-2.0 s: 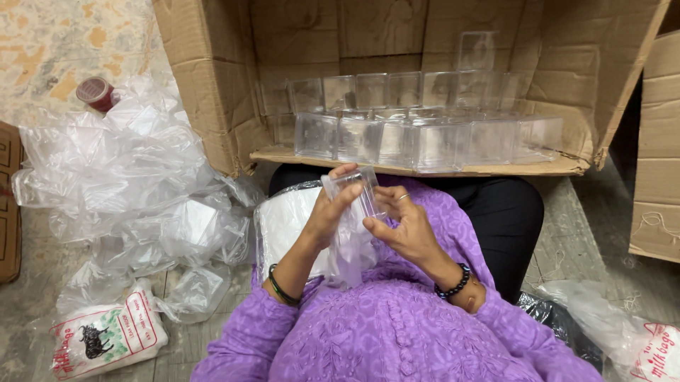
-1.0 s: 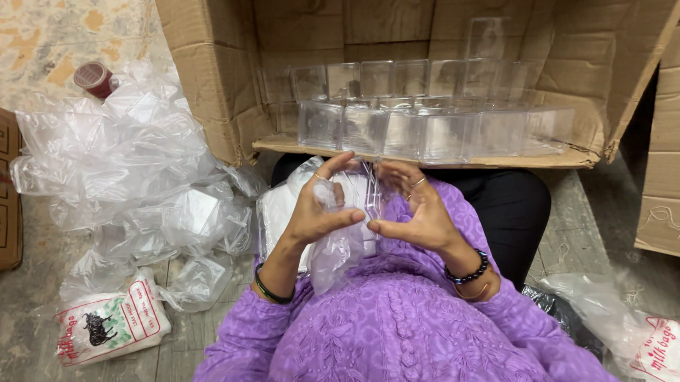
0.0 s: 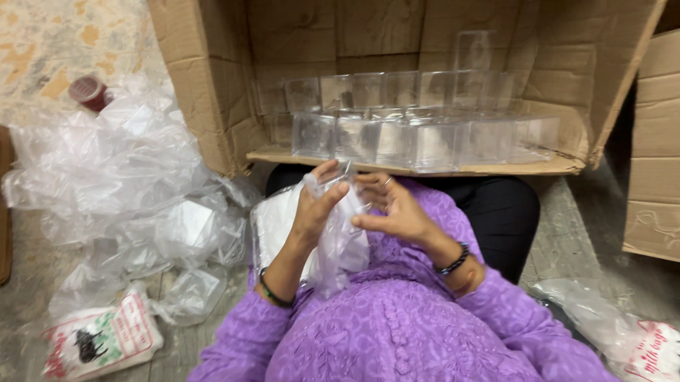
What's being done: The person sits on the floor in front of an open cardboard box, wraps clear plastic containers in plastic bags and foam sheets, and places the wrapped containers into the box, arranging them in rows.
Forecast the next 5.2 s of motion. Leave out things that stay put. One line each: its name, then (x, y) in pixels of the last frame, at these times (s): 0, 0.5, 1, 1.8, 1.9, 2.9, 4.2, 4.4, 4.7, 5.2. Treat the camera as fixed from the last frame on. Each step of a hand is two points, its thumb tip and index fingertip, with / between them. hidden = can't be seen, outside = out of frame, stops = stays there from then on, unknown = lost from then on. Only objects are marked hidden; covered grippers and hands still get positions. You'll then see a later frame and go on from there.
bunch of thin plastic bags: (335, 244) (306, 225) (313, 232) (302, 246) (298, 244) (284, 247) (315, 254) (313, 252) (325, 248) (318, 248)
clear plastic container: (348, 191) (380, 133) (468, 58) hidden hidden hidden hidden hidden hidden hidden
clear plastic container: (537, 139) (537, 139) (537, 139) (537, 139) (536, 141) (535, 154) (298, 80) (282, 97) (287, 111) (301, 97)
left hand: (343, 189)/(335, 162) (299, 165)/(302, 160) (298, 188)/(304, 193) (286, 188)/(292, 193) (282, 191)/(288, 196) (275, 187)/(279, 191) (306, 224)/(311, 220) (309, 224)/(313, 224) (311, 225)/(317, 226) (313, 215)/(319, 217)
right hand: (358, 222)/(358, 182) (361, 170)/(354, 137) (445, 54)/(480, 32) (461, 165)/(500, 127) (480, 135)/(518, 105) (541, 171)/(551, 161) (299, 81)/(302, 68) (278, 99)/(278, 81) (277, 116)/(270, 75) (329, 144)/(322, 110)

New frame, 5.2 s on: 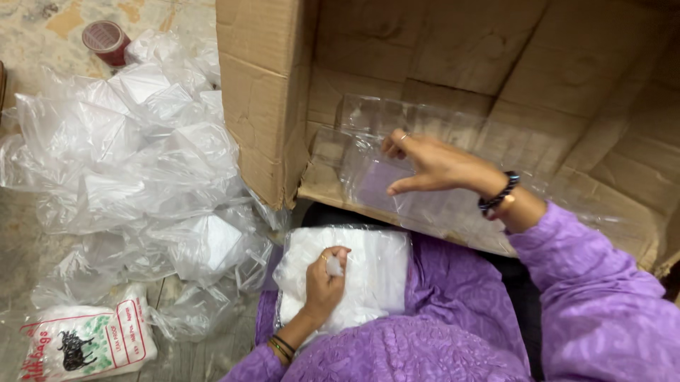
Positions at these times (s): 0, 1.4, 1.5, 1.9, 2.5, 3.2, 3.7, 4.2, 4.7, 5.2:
bunch of thin plastic bags: (342, 289) (317, 321) (297, 291) (330, 235) (306, 307) (203, 206) (327, 298) (351, 294) (327, 307) (363, 234)
clear plastic container: (374, 180) (376, 180) (376, 180) (362, 181) (365, 285) (197, 129) hidden hidden hidden hidden
thin plastic bag: hidden (361, 275) (353, 243) (356, 183) (359, 276) (193, 136) hidden hidden hidden hidden
thin plastic bag: hidden hidden hidden hidden hidden hidden hidden hidden (369, 275) (396, 181)
left hand: (343, 252)/(347, 253) (313, 243)/(328, 254) (320, 204)/(326, 203) (330, 152)/(337, 158) (337, 248)/(335, 251) (197, 132)/(180, 142) (340, 233)/(336, 213) (365, 227)/(358, 245) (365, 249)/(367, 261) (385, 162)/(387, 160)
right hand: (388, 191)/(386, 146) (401, 237)/(397, 230) (408, 208)/(404, 202) (397, 167)/(399, 172) (372, 216)/(363, 224) (355, 229)/(360, 225) (367, 230)/(364, 224) (395, 239)/(390, 238) (397, 238)/(395, 245) (443, 179)/(444, 188)

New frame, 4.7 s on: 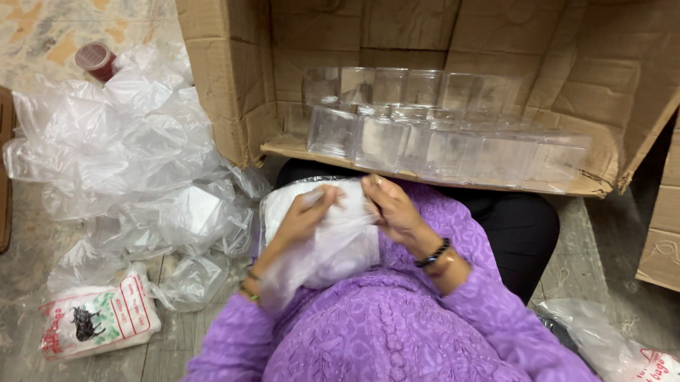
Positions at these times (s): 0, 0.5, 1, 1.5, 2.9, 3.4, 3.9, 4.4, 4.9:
bunch of thin plastic bags: (303, 253) (344, 199) (326, 243) (223, 241) (350, 224) (353, 233) (296, 282) (347, 208) (303, 252)
clear plastic container: (333, 132) (344, 134) (344, 196) (221, 168) hidden hidden hidden hidden hidden
thin plastic bag: (342, 223) (365, 142) (341, 201) (214, 170) hidden hidden hidden hidden hidden
clear plastic container: hidden hidden hidden (380, 143) (380, 143) (380, 143) (380, 143) (376, 146) (373, 232)
thin plastic bag: hidden hidden hidden hidden hidden hidden (350, 238) (354, 129) (370, 219)
left hand: (331, 194)/(338, 208) (353, 127)/(356, 126) (322, 180)/(326, 173) (188, 176)/(196, 191) (350, 189)/(344, 175) (350, 190)/(344, 185) (317, 218)/(333, 228) (352, 138)/(357, 138) (358, 212)/(360, 216)
right hand: (366, 188)/(366, 195) (405, 130)/(410, 140) (379, 162)/(381, 175) (349, 196)/(354, 189) (369, 189)/(369, 183) (374, 181)/(373, 189) (393, 205)/(390, 201) (408, 139)/(406, 150) (390, 155)/(390, 159)

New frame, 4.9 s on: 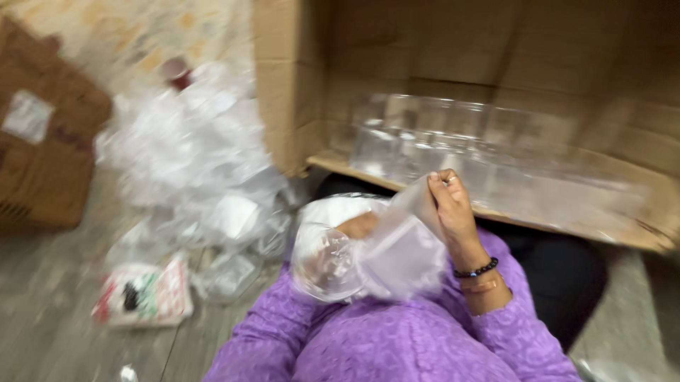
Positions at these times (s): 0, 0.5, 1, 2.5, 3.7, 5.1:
bunch of thin plastic bags: (331, 265) (243, 207) (339, 210) (307, 269) (341, 225) (306, 261)
clear plastic container: (404, 255) (230, 146) hidden hidden hidden hidden
thin plastic bag: (402, 242) (227, 147) hidden hidden hidden hidden
clear plastic container: hidden (372, 152) (372, 152) (372, 152) (356, 156) (290, 169)
thin plastic bag: hidden hidden hidden (345, 226) (336, 158) (289, 174)
left hand: (390, 234)/(392, 238) (229, 150)/(228, 161) (320, 162)/(333, 146) (336, 194)/(342, 193) (339, 151)/(341, 145) (282, 225)/(286, 179)
right hand: (429, 181)/(429, 185) (399, 199)/(403, 202) (360, 187)/(358, 172) (395, 206)/(391, 204) (390, 146)/(390, 153) (329, 213)/(335, 210)

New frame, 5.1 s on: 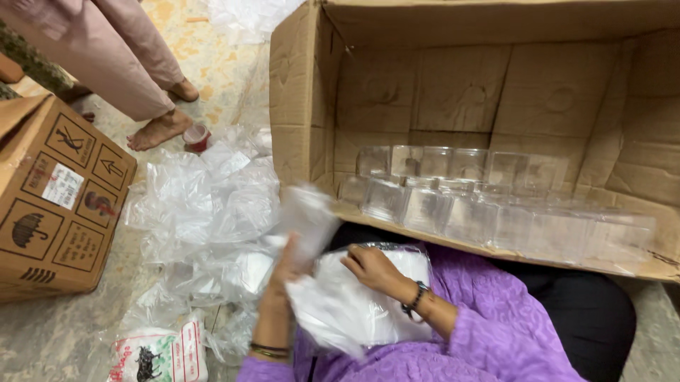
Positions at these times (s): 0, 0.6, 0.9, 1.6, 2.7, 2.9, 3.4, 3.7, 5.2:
bunch of thin plastic bags: (324, 313) (298, 257) (357, 240) (396, 264) (365, 321) (376, 291) (382, 262) (378, 281) (351, 364)
clear plastic container: (385, 199) (385, 199) (385, 199) (385, 199) (385, 199) (385, 199) (402, 206) (389, 221) (375, 210)
thin plastic bag: hidden hidden hidden hidden (411, 298) (410, 281) (390, 197) (369, 219) (372, 219)
left hand: (298, 276)/(300, 230) (284, 219)/(283, 212) (320, 206)/(328, 191) (391, 234)/(389, 226) (369, 269)/(381, 274) (386, 230)/(390, 233) (395, 195)/(397, 178) (373, 209)/(371, 200) (406, 331)/(412, 333)
right hand: (344, 262)/(350, 258) (356, 254)/(360, 238) (364, 258)/(372, 235) (410, 232)/(410, 228) (450, 264)/(449, 269) (449, 243)/(450, 237) (446, 196)/(445, 204) (431, 209)/(427, 218) (390, 225)/(378, 218)

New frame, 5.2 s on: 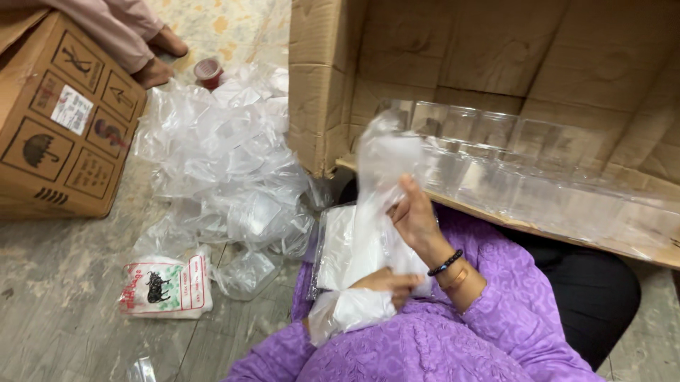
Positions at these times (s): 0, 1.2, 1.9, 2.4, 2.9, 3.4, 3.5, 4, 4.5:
bunch of thin plastic bags: (348, 310) (377, 221) (403, 238) (407, 256) (414, 265) (426, 268) (410, 274) (488, 253) (437, 252)
thin plastic bag: hidden hidden hidden hidden hidden hidden (462, 257) (536, 192) (468, 204)
clear plastic container: hidden (546, 202) (546, 202) (546, 202) (546, 202) (546, 202) (546, 202) (544, 201) (494, 209)
left hand: (404, 287)/(410, 289) (361, 170)/(372, 156) (411, 196)/(403, 191) (416, 200)/(416, 205) (441, 220)/(437, 225) (456, 229)/(458, 239) (449, 230)/(457, 240) (526, 197)/(526, 172) (465, 192)/(482, 197)
right hand: (403, 183)/(391, 175) (390, 197)/(391, 187) (429, 195)/(425, 201) (442, 198)/(436, 206) (466, 213)/(455, 219) (488, 227)/(476, 231) (505, 234)/(498, 235) (583, 200)/(587, 199) (525, 211)/(515, 203)

